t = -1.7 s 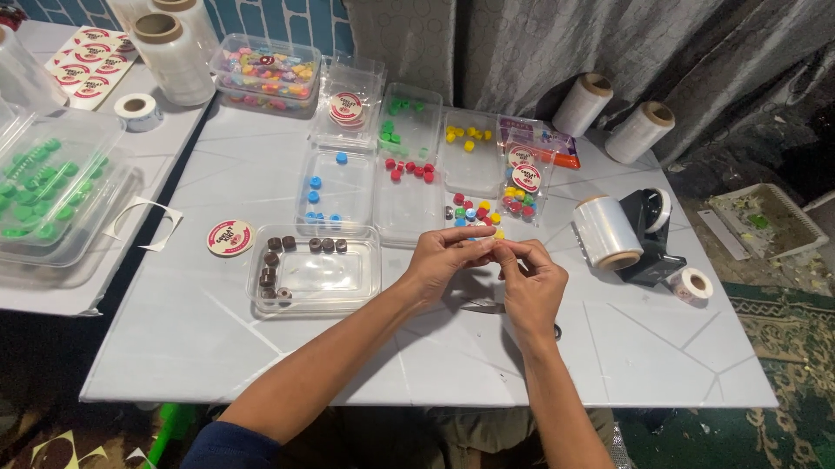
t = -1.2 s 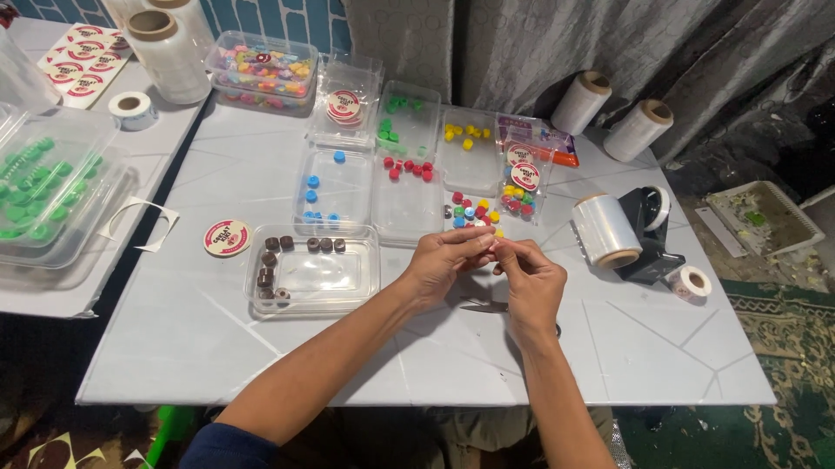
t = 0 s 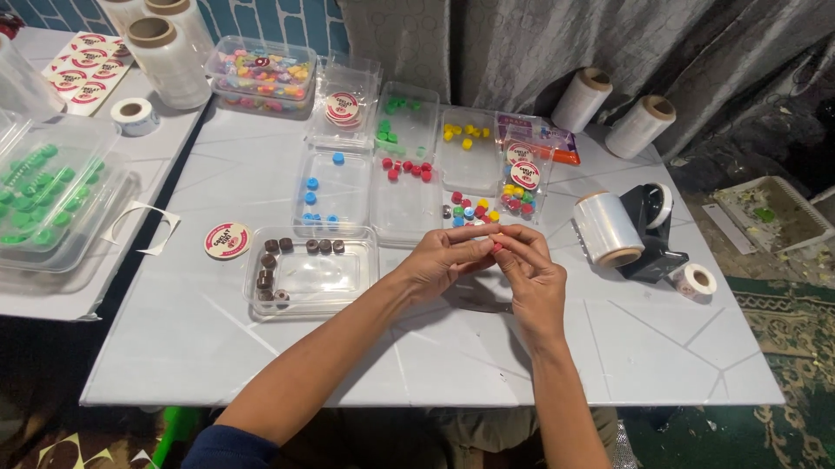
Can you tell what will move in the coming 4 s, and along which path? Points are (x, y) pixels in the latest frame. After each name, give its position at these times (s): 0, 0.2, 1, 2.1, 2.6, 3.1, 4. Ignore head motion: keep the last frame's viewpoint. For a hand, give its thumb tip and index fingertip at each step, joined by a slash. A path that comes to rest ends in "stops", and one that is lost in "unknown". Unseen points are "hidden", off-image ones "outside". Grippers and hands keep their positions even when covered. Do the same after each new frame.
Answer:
left hand: (496, 242)/(499, 224) (489, 239)/(488, 218) (497, 245)/(495, 227) (496, 263)/(497, 232) (490, 258)/(491, 223) (463, 216)/(461, 186) (457, 246)/(480, 223)
right hand: (494, 246)/(493, 232) (496, 248)/(509, 220) (498, 248)/(501, 241) (483, 264)/(511, 232) (475, 257)/(508, 217) (450, 220)/(449, 186) (490, 230)/(487, 225)

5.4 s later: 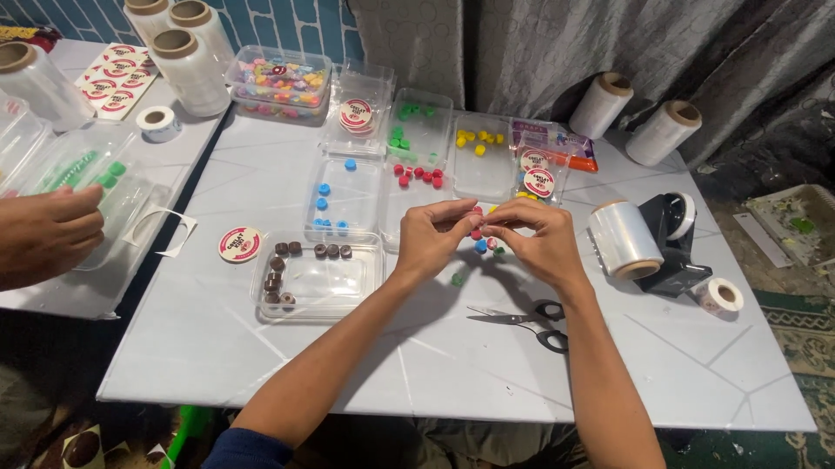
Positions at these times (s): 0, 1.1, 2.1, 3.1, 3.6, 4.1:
left hand: (477, 219)/(475, 200) (498, 240)/(489, 200) (486, 228)/(485, 200) (480, 228)/(473, 201) stops

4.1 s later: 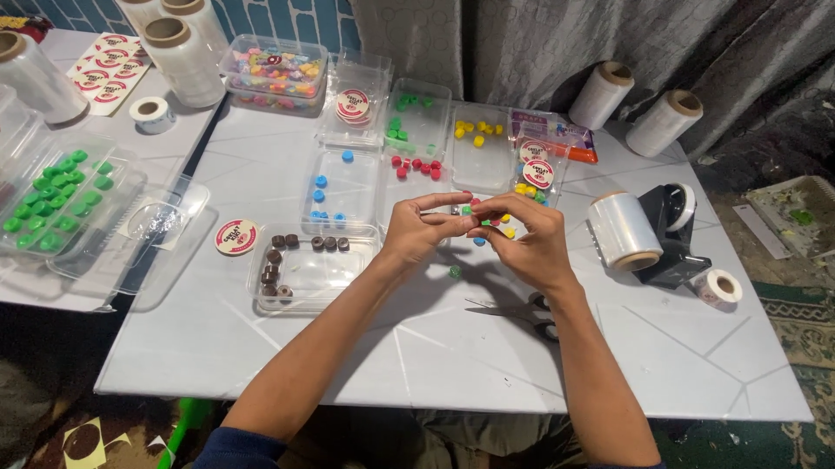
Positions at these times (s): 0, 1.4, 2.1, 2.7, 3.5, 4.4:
small green candy: (454, 271) (454, 271) (454, 271) (463, 250) (475, 221) hidden
left hand: (478, 223)/(469, 197) (458, 194)/(453, 181) (457, 195)/(454, 183) (456, 219)/(463, 198) (473, 225)/(480, 204) (480, 216)/(471, 195)
right hand: (469, 228)/(472, 209) (463, 248)/(455, 238) (474, 220)/(467, 210) (470, 239)/(463, 230) (488, 210)/(476, 202) (475, 206)/(475, 204)

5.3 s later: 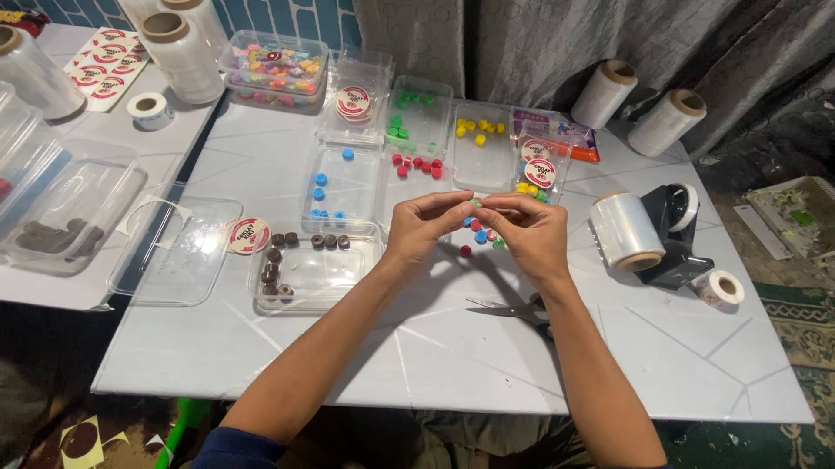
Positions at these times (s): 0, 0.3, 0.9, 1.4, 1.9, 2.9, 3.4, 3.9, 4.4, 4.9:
black-handled scissors: (513, 311) (513, 311) (513, 311) (513, 311) (513, 311) (515, 311) (534, 298) (518, 254) (517, 255) (538, 255)
small green candy: (475, 203) (474, 203) (472, 206) (481, 210) (481, 215) (477, 215) (477, 212) (485, 218) (486, 228) (489, 230)
left hand: (478, 205)/(471, 194) (478, 209)/(471, 193) (476, 208)/(474, 193) (480, 218)/(480, 201) (478, 219)/(480, 200) (482, 224)/(485, 209) (478, 221)/(480, 191) (487, 227)/(484, 185) (491, 236)/(488, 190) (491, 241)/(490, 188)
right hand: (471, 213)/(481, 199) (476, 210)/(484, 204) (487, 198)/(483, 196) (474, 213)/(484, 192) (479, 220)/(499, 165) (554, 328)/(534, 313) (567, 319)/(554, 297) (522, 292)/(531, 253) (526, 286)/(530, 253) (547, 288)/(551, 254)

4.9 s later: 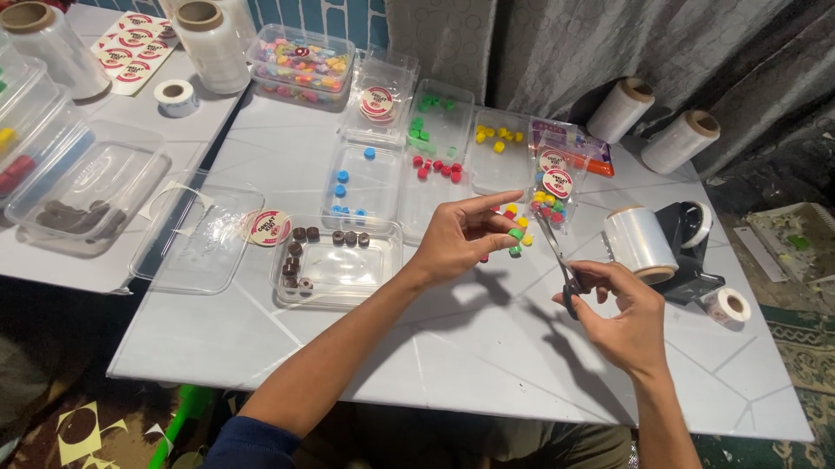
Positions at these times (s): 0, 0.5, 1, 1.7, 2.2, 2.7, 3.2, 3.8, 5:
black-handled scissors: (561, 262) (556, 268) (563, 266) (550, 272) (545, 271) (559, 270) (552, 273) (546, 287) (542, 289)
small green candy: (515, 234) (516, 239) (508, 226) (506, 218) (511, 231) (512, 233) (512, 233) (505, 224) (508, 225)
left hand: (516, 245)/(518, 193) (513, 247)/(515, 187) (513, 232)/(518, 213) (508, 223)/(509, 195) (509, 235)/(502, 164) (511, 238)/(510, 175) (509, 238)/(513, 184) (504, 226)/(514, 201) (509, 221)/(508, 212)
right hand: (566, 295)/(573, 261) (571, 299)/(570, 269) (565, 296)/(571, 265) (547, 299)/(555, 274) (557, 303)/(557, 273) (570, 300)/(568, 272) (566, 304)/(565, 276) (564, 312)/(559, 288) (511, 231)/(519, 217)

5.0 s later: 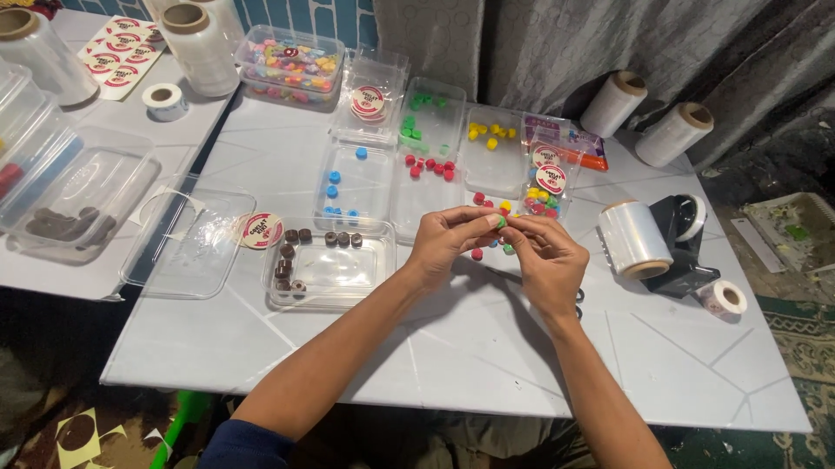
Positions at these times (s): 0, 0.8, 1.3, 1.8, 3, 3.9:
black-handled scissors: (538, 287) (538, 287) (534, 290) (536, 266) (515, 306) (514, 306)
small green candy: (500, 223) (504, 228) (501, 222) (499, 215) (496, 216) (478, 211)
left hand: (500, 218)/(499, 209) (505, 226)/(508, 213) (503, 231)/(503, 199) (497, 222)/(492, 182) (497, 222)/(504, 206) (491, 233)/(489, 201)
right hand: (503, 228)/(511, 214) (536, 232)/(536, 236) (560, 320)/(550, 288) (528, 299)/(543, 265) (558, 327)/(526, 307) (497, 231)/(484, 212)

